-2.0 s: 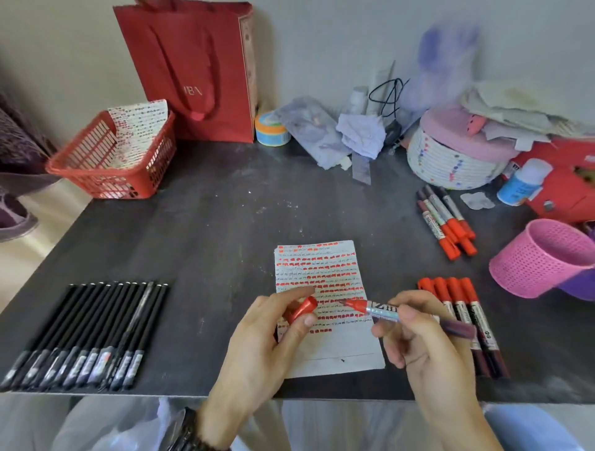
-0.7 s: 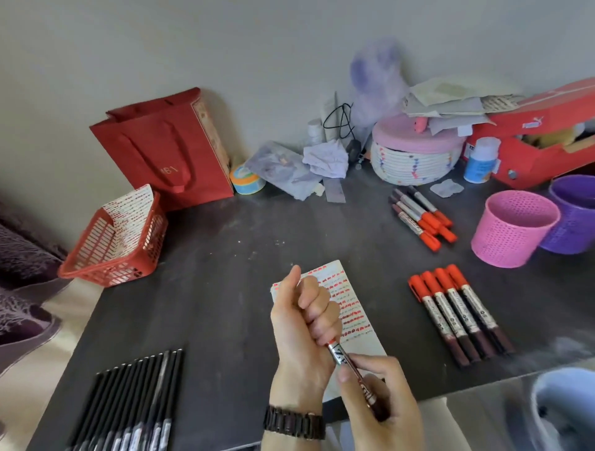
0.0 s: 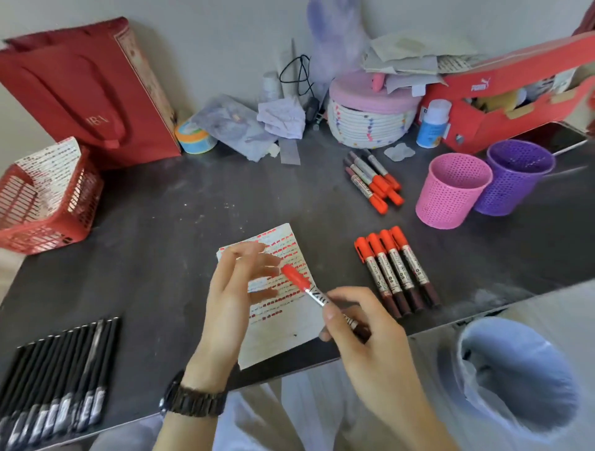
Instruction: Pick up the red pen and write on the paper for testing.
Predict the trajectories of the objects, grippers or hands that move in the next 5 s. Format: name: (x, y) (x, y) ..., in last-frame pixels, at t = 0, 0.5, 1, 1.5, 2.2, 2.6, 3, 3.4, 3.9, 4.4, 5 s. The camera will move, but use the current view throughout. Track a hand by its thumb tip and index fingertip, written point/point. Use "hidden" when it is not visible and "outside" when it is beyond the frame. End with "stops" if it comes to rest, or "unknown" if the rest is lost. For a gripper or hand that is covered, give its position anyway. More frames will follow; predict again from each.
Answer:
red marker pen: (323, 300) (430, 248) (419, 255) (417, 261) stops
red marker pen: (365, 191) (365, 191) (365, 191) (365, 191) (335, 192) (296, 278) (310, 323) (318, 336) (335, 263) (319, 272) (316, 278)
red marker cap: (295, 276) (413, 232) (410, 232) hidden hidden (407, 231) stops
red marker cap: (378, 205) (378, 205) (378, 205) (358, 207) (331, 211) (266, 300) (257, 302) (247, 305) (236, 308) (261, 308) (260, 307)
left hand: (255, 250)/(268, 254) (227, 287)/(217, 265) (225, 288)/(214, 261) (224, 286)/(210, 254) (220, 288)/(221, 261) (218, 292)/(224, 283) (261, 310)/(256, 352) (277, 322)/(260, 371) (262, 309)/(245, 311) (291, 324)/(265, 297) (290, 321)/(262, 294)
right hand: (325, 310)/(322, 301) (436, 264)/(436, 253) (425, 259)/(421, 250) (363, 213)/(366, 200) (329, 192)/(328, 195) (280, 302)/(286, 283) (316, 295)/(315, 317) (331, 272)/(353, 316) (363, 227)/(320, 258) (294, 268)/(306, 284) (293, 273)/(298, 291)

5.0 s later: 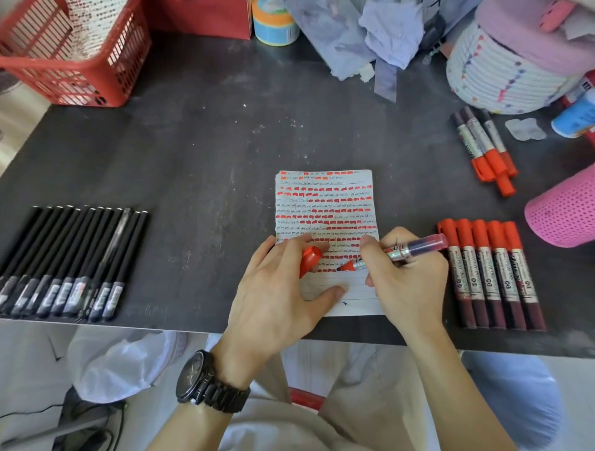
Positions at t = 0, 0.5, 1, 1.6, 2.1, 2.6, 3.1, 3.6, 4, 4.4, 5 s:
red marker pen: (394, 254) (394, 252) (397, 252) (427, 237) (426, 252) (415, 263) (363, 286) (315, 371) (372, 403) (393, 363) (584, 282)
red marker cap: (310, 259) (310, 260) (310, 260) (303, 259) (302, 246) (318, 253) (301, 259) (312, 276) (321, 291) (331, 307) (530, 242)
left hand: (345, 290)/(317, 246) (346, 289)/(320, 246) (344, 292)/(318, 247) (315, 261)/(326, 239) (311, 250)/(304, 232) (322, 258)/(327, 244) (308, 264)/(306, 227) (254, 190)/(250, 254) (330, 229)/(296, 276) (314, 216)/(322, 267) (290, 244)/(284, 212)
right hand: (364, 237)/(370, 261) (364, 238)/(370, 262) (368, 238)/(374, 261) (415, 235)/(397, 228) (412, 254)/(400, 251) (399, 261)/(386, 254) (358, 293)/(351, 265) (304, 363)/(307, 331) (338, 379)/(341, 363) (362, 341)/(358, 338) (550, 287)/(547, 277)

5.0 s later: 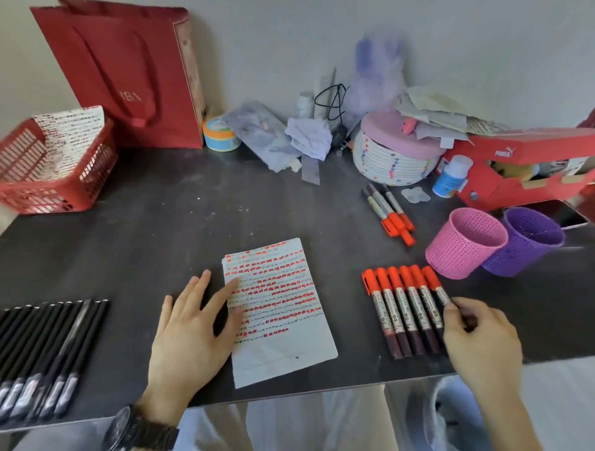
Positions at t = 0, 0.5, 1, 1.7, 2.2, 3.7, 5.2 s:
red marker pen: (387, 206) (387, 206) (387, 206) (381, 197) (308, 288) (339, 293) (330, 307)
red marker cap: (397, 221) (397, 221) (397, 221) (344, 264) (274, 320) (256, 323) (260, 324)
left hand: (238, 308)/(234, 282) (235, 306)/(232, 279) (233, 307)/(232, 282) (231, 304)/(232, 278) (230, 308)/(237, 309) (287, 344)/(269, 307) (287, 341)/(271, 315)
right hand: (451, 311)/(448, 303) (440, 305)/(440, 300) (406, 254)/(404, 252) (386, 213)/(392, 200) (284, 310)/(291, 290) (310, 276)/(315, 290) (299, 303)/(305, 319)

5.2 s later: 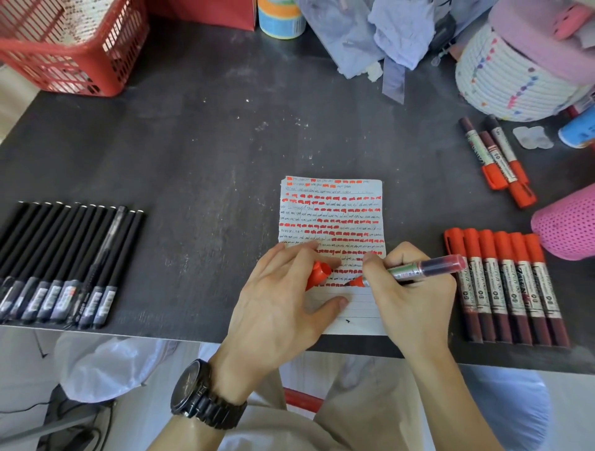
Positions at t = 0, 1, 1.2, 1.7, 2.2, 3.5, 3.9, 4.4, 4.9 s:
red marker pen: (409, 272) (429, 267) (451, 270) (525, 285) (428, 313) (357, 375) (351, 387) (350, 373) (383, 332)
red marker cap: (318, 273) (305, 269) (306, 257) (344, 236) (348, 257) hidden hidden hidden (365, 294)
left hand: (349, 300)/(331, 264) (300, 267)/(327, 253) (306, 263)/(316, 254) (357, 245)/(337, 222) (366, 245)/(357, 244) (341, 226)/(306, 255) (346, 256)/(311, 281) (339, 237)/(305, 267) (362, 277)/(362, 243)
right hand: (366, 256)/(375, 280) (415, 254)/(394, 251) (439, 270)/(427, 257) (493, 310)/(491, 270) (447, 366)/(414, 291) (327, 374)/(342, 367) (339, 393)/(347, 385) (343, 379)/(343, 370) (383, 344)/(384, 314)

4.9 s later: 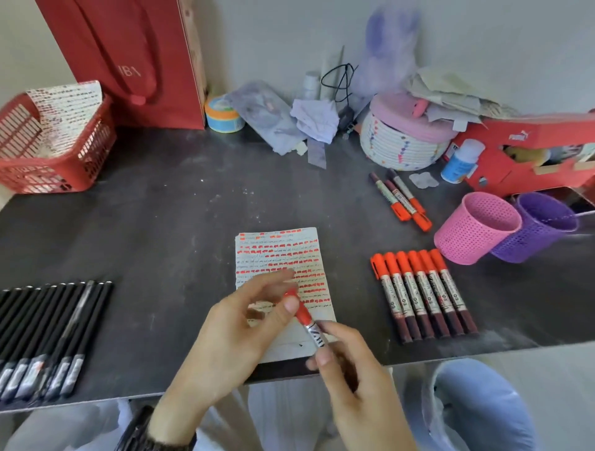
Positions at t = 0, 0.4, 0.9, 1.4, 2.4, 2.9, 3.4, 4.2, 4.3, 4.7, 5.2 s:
red marker pen: (316, 335) (481, 283) (462, 281) (457, 284) hidden hidden (456, 290) stops
red marker pen: (389, 196) (389, 196) (389, 196) (389, 196) (388, 190) (365, 204) (318, 317) (338, 355) (338, 364) (392, 309) (358, 285)
red marker cap: (297, 308) (459, 262) (450, 258) (449, 262) hidden hidden (446, 260) stops
red marker cap: (401, 212) (401, 212) (401, 212) (401, 212) (382, 221) (372, 225) (301, 365) (273, 338) (270, 336) (255, 322) (278, 313)
left hand: (293, 294)/(293, 271) (244, 280)/(235, 254) (246, 285)/(237, 256) (247, 283)/(236, 253) (246, 280)/(237, 249) (242, 280)/(231, 250) (264, 312)/(263, 318) (304, 329)/(296, 370) (303, 341)/(296, 376) (242, 289)/(246, 342) (307, 333)/(289, 300)
right hand: (322, 349)/(319, 324) (476, 296)/(471, 280) (460, 288)/(462, 278) (455, 286)/(452, 270) (385, 205)/(399, 194) (361, 200)/(360, 214) (299, 331)/(302, 309) (373, 295)/(381, 346) (371, 298)/(384, 350) (418, 261)/(404, 296) (327, 268)/(335, 288)

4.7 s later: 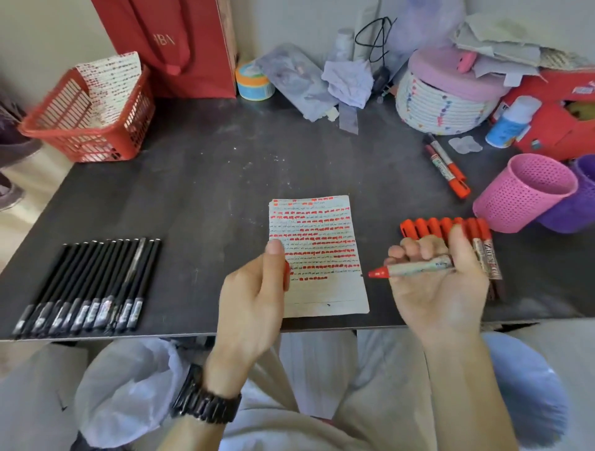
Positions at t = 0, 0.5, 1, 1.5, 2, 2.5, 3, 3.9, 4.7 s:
red marker pen: (420, 268) (386, 243) (368, 251) (368, 252) (375, 250) (379, 247) (387, 320) (367, 379) (341, 377)
red marker cap: (286, 273) (307, 271) (307, 271) (306, 271) (306, 272) (228, 274) (297, 345) (291, 368) (302, 374)
paper sheet with red scribbles: (315, 255) (315, 255) (315, 255) (315, 255) (315, 255) (241, 256) stops
left hand: (275, 242)/(278, 292) (335, 290)/(318, 260) (335, 291)/(314, 263) (336, 290)/(313, 263) (336, 288)/(315, 262) (257, 290)/(242, 255) (295, 337)/(312, 387) (298, 366)/(307, 357) (318, 384)/(318, 364)
right hand: (451, 222)/(434, 255) (356, 228)/(363, 248) (347, 248)/(355, 266) (345, 249)/(352, 265) (352, 246)/(360, 263) (377, 227)/(358, 245) (409, 322)/(386, 323) (377, 350)/(362, 381) (361, 351)/(341, 388)

